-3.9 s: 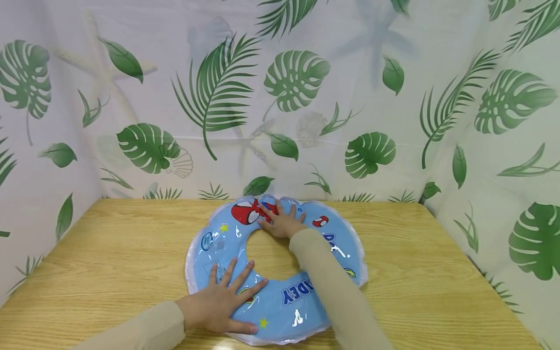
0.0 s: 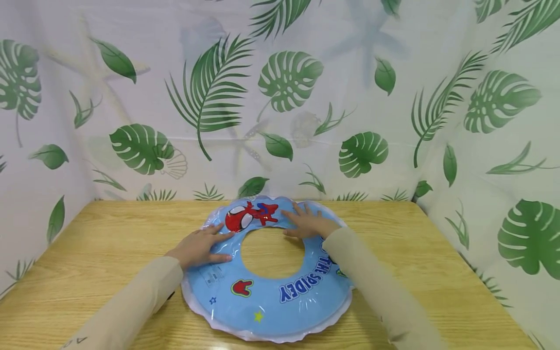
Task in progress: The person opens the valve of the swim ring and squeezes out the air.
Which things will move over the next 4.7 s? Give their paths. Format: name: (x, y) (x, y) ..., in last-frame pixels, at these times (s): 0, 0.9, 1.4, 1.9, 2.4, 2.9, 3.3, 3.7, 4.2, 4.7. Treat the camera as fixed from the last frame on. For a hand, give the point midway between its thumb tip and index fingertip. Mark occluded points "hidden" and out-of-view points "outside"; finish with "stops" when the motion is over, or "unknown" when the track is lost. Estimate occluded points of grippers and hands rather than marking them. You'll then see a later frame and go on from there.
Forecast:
right hand: (291, 217) (302, 221) (303, 221) (302, 221) (293, 211) (279, 211) unknown

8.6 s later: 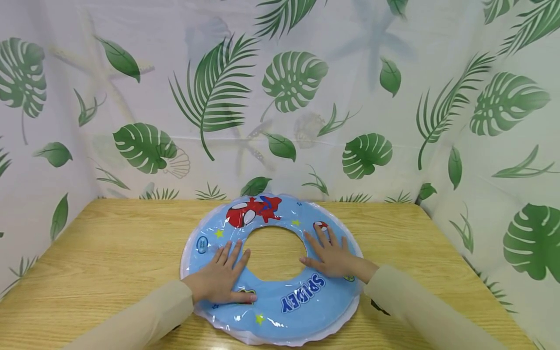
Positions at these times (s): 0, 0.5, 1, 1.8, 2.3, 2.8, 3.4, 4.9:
right hand: (310, 238) (311, 253) unknown

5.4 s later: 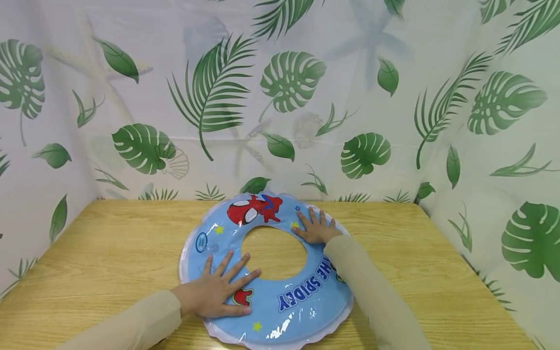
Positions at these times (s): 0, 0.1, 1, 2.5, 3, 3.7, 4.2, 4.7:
right hand: (304, 216) (304, 216) (277, 209) (256, 213) (257, 216) (246, 217) unknown

